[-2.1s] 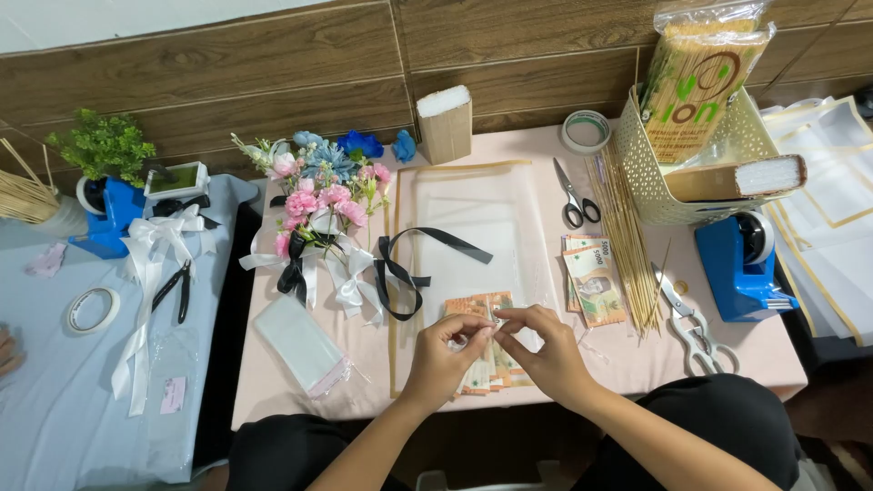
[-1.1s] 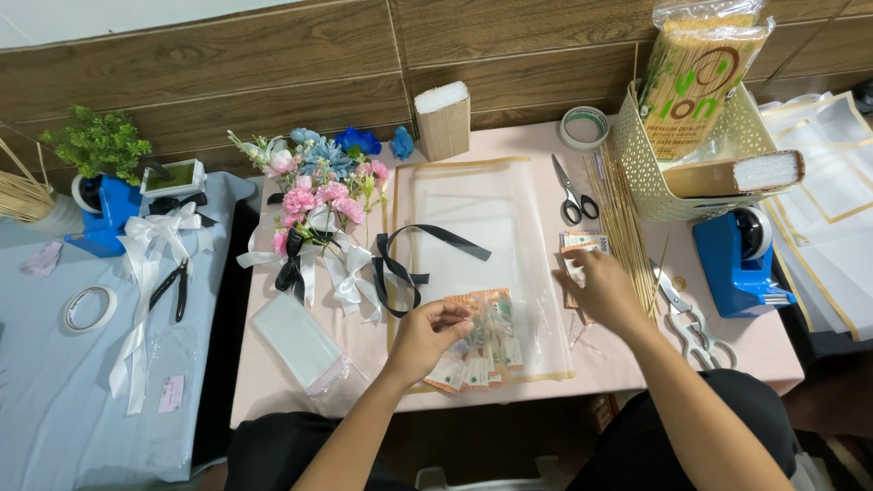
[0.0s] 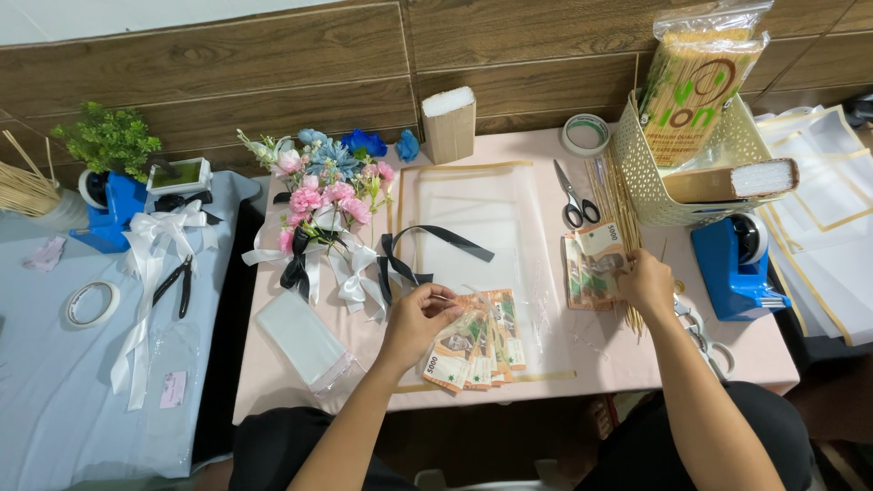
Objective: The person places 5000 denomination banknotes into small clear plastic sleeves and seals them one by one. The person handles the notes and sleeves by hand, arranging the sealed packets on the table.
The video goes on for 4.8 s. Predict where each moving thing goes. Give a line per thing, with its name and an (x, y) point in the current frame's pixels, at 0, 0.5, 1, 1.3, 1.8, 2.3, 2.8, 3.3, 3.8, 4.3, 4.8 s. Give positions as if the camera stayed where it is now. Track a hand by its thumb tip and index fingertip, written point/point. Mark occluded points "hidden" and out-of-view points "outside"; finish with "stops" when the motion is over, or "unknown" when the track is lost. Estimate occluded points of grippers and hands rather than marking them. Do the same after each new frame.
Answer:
5000 banknote: (608, 263) (537, 303) (526, 311) (530, 310) (530, 304) (528, 305) (523, 327) (528, 342) (513, 349) (503, 338) (485, 339)
small clear plastic sleeve: (471, 318) (473, 318) (474, 326) (475, 328) (475, 328) (476, 329) (473, 335) (474, 342) stops
left hand: (462, 312)/(454, 298) (470, 318)/(463, 301) (471, 332)/(467, 314) (472, 334)/(468, 316) (472, 333)/(469, 316) (471, 334)/(467, 316) (473, 337)/(472, 320) (477, 344)/(477, 330) (477, 356)/(481, 349) (472, 342)/(474, 337) (470, 341)/(475, 335)
right hand: (620, 273)/(631, 261) (550, 299)/(544, 283) (537, 305)/(527, 288) (544, 304)/(534, 285) (544, 300)/(535, 280) (542, 300)/(534, 281) (534, 320)/(519, 303) (545, 334)/(528, 322) (521, 342)/(504, 327) (533, 335)/(524, 326) (523, 332)/(518, 322)

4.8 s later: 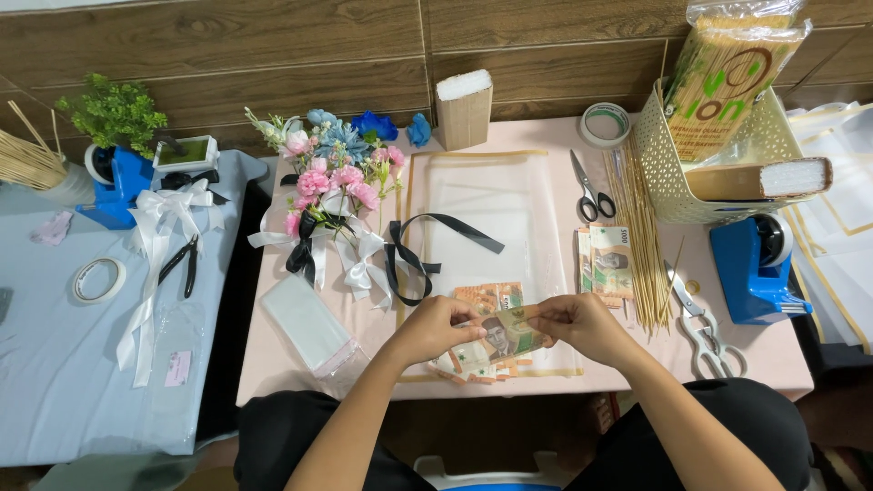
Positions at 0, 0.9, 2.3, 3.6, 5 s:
5000 banknote: (498, 338) (473, 288) (480, 291) (460, 282) (487, 292)
small clear plastic sleeve: (483, 342) (477, 289) (484, 294) (467, 284) (490, 294)
left hand: (479, 335)/(484, 330) (483, 288)/(478, 297) (496, 288)/(488, 309) (490, 286)/(485, 304) (497, 290)/(492, 299)
right hand: (533, 328)/(528, 318) (551, 304)/(532, 286) (512, 310)/(508, 311) (511, 313)/(508, 312) (512, 307)/(521, 312)

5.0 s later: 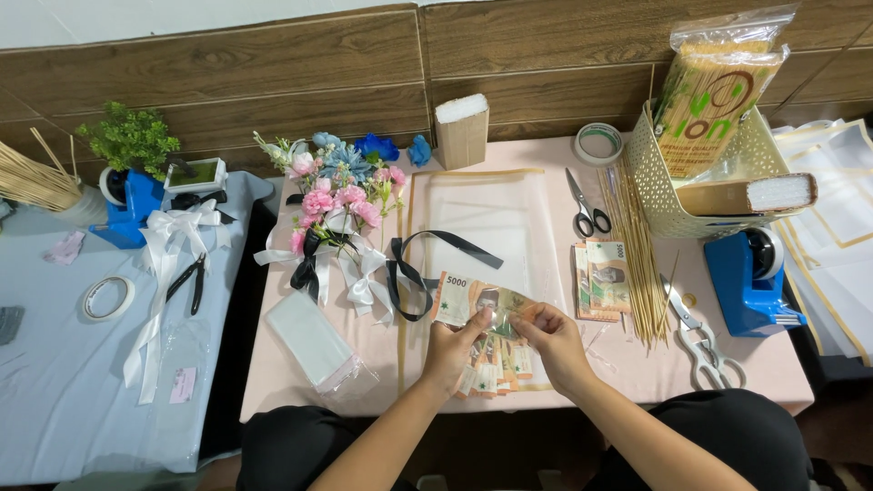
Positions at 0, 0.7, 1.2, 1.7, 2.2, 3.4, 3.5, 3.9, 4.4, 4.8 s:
5000 banknote: (486, 306) (481, 308) (488, 309) (471, 295) (533, 336) (500, 359) (502, 359) (503, 358) (505, 361) (495, 350)
small clear plastic sleeve: (488, 307) (485, 310) (492, 310) (476, 295) (532, 333) (502, 352) (504, 352) (504, 351) (507, 355) (495, 347)
left hand: (494, 302)/(490, 312) (490, 310)/(481, 296) (481, 298)/(479, 322) (463, 288)/(452, 291) (526, 359)/(529, 353) (507, 338)/(510, 333) (510, 339)/(512, 338) (506, 339)/(509, 334) (511, 343)/(514, 341) (487, 316)/(488, 309)
right hand: (510, 320)/(519, 325) (501, 324)/(513, 333) (506, 316)/(513, 327) (589, 331)/(587, 320) (548, 313)/(535, 317) (510, 330)/(514, 329) (515, 324)/(521, 329) (512, 336)/(512, 331) (515, 333)/(521, 333) (577, 305)/(580, 303)

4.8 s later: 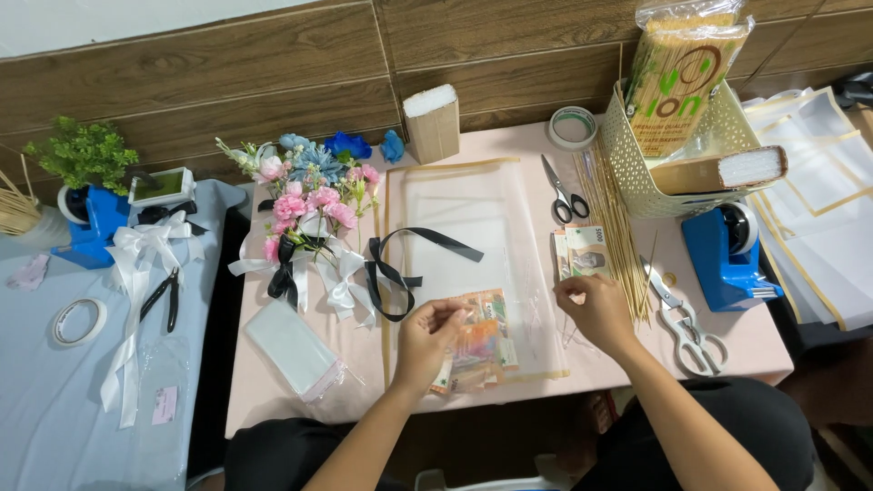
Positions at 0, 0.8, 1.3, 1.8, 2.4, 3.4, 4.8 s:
5000 banknote: (475, 346) (461, 329) (470, 345) (481, 335) (484, 333) (477, 342) (455, 354)
small clear plastic sleeve: (475, 344) (461, 327) (470, 342) (480, 328) (484, 329) (477, 338) (455, 354)
left hand: (464, 313)/(465, 305) (454, 302)/(449, 297) (460, 313)/(458, 310) (477, 327)/(477, 325) (467, 315)/(471, 311) (462, 329)/(454, 328) (460, 261)/(455, 260)
right hand: (556, 294)/(559, 291) (603, 324)/(613, 322) (469, 397)/(485, 313) (500, 324)/(502, 304) (498, 319)/(497, 303) (506, 328)/(506, 326) (601, 263)/(613, 255)

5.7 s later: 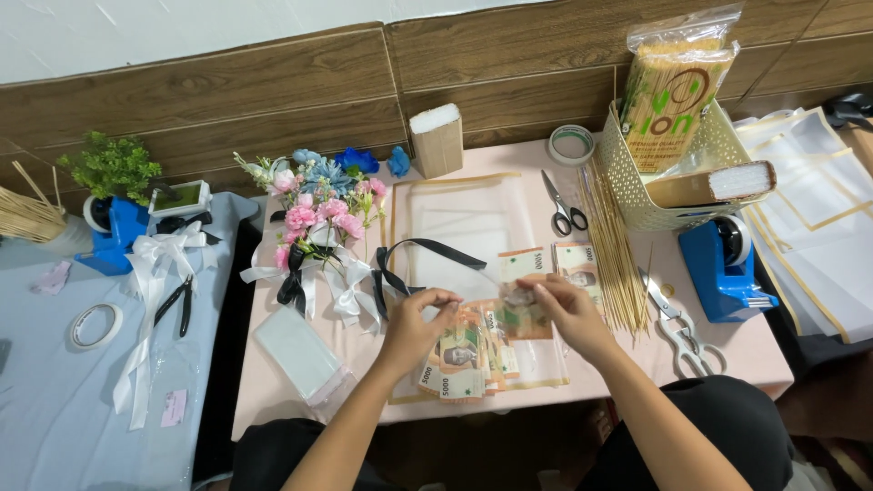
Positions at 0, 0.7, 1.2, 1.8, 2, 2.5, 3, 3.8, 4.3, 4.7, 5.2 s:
5000 banknote: (527, 293) (477, 342) (508, 346) (492, 368) (490, 370) (491, 368) (492, 373) (499, 370) (501, 343) stops
small clear plastic sleeve: (460, 289) (447, 347) (414, 313) (419, 319) (426, 317) (435, 325) (424, 312) (429, 318) (420, 320) (434, 325) (437, 331)
left hand: (456, 307)/(461, 301) (465, 332)/(475, 326) (434, 318)/(431, 305) (439, 319)/(435, 305) (444, 320)/(438, 304) (454, 329)/(447, 310) (449, 323)/(439, 306) (453, 323)/(446, 312) (439, 316)/(432, 310) (455, 323)/(448, 319) (461, 327)/(457, 321)
right hand: (525, 294)/(511, 287) (499, 346)/(506, 353) (513, 351)/(508, 317) (498, 363)/(490, 329) (495, 364)/(488, 329) (495, 358)/(508, 306) (497, 352)/(489, 339) (506, 347)/(499, 331) (509, 347)/(507, 344) (481, 353)/(483, 355) (484, 350)/(479, 348)

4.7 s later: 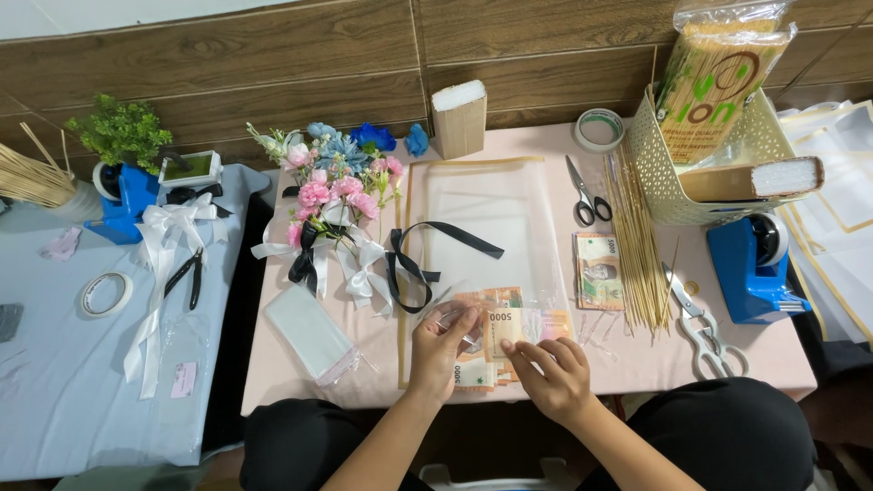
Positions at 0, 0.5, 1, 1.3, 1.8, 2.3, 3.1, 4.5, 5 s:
5000 banknote: (527, 333) (522, 330) (520, 326) (514, 326) (496, 329) (505, 339) (501, 337) (472, 303) (477, 306)
small clear plastic sleeve: (454, 312) (457, 319) (456, 320) (453, 321) (451, 318) (466, 311) (471, 314) (474, 305) (478, 308)
right hand: (502, 344)/(505, 346) (506, 341)/(501, 339) (510, 329)/(505, 329) (507, 334)/(492, 327) (508, 334)/(504, 330) (509, 340)/(498, 334) (509, 333)/(504, 320) stops

